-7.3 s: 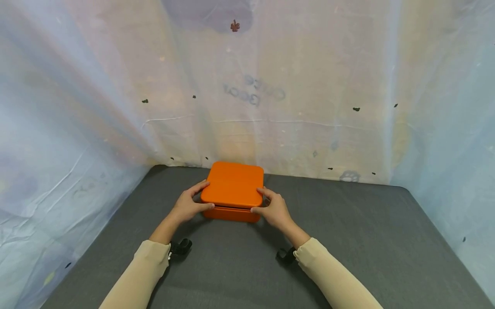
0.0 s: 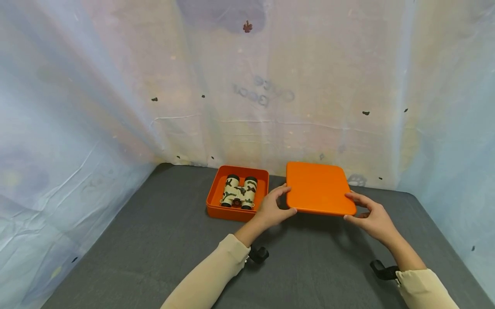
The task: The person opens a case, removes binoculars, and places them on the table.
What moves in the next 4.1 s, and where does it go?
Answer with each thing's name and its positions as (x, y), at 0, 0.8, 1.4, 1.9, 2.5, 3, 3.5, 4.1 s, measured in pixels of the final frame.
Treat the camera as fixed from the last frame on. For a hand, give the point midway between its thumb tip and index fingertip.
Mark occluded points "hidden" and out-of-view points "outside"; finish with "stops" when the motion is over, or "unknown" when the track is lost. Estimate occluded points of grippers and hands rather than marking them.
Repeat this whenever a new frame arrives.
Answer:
orange square lid: (319, 187) (321, 194) (320, 199) (320, 201) (318, 201) (317, 203) stops
left hand: (291, 199) (294, 205) (294, 211) (294, 211) (294, 212) stops
right hand: (343, 206) (344, 211) (343, 214) (342, 214) (341, 216) (339, 217) (338, 220) (338, 221)

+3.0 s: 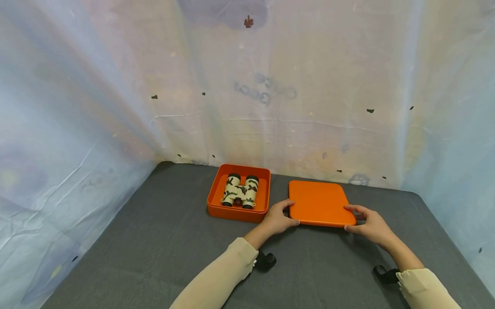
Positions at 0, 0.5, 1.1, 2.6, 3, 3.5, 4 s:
left hand: (295, 212) (295, 213) (294, 215) (295, 214) (296, 214) (305, 210) (295, 196)

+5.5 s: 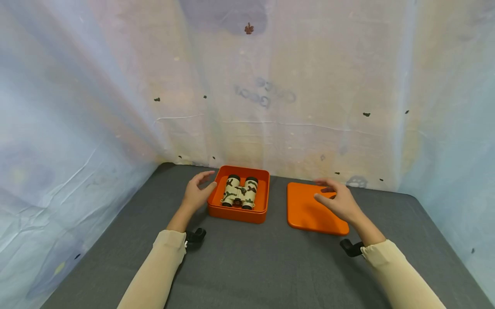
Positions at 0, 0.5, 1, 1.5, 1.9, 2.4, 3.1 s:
right hand: (311, 188) (297, 184) (279, 181) (262, 182) (252, 184) (242, 188) (235, 191)

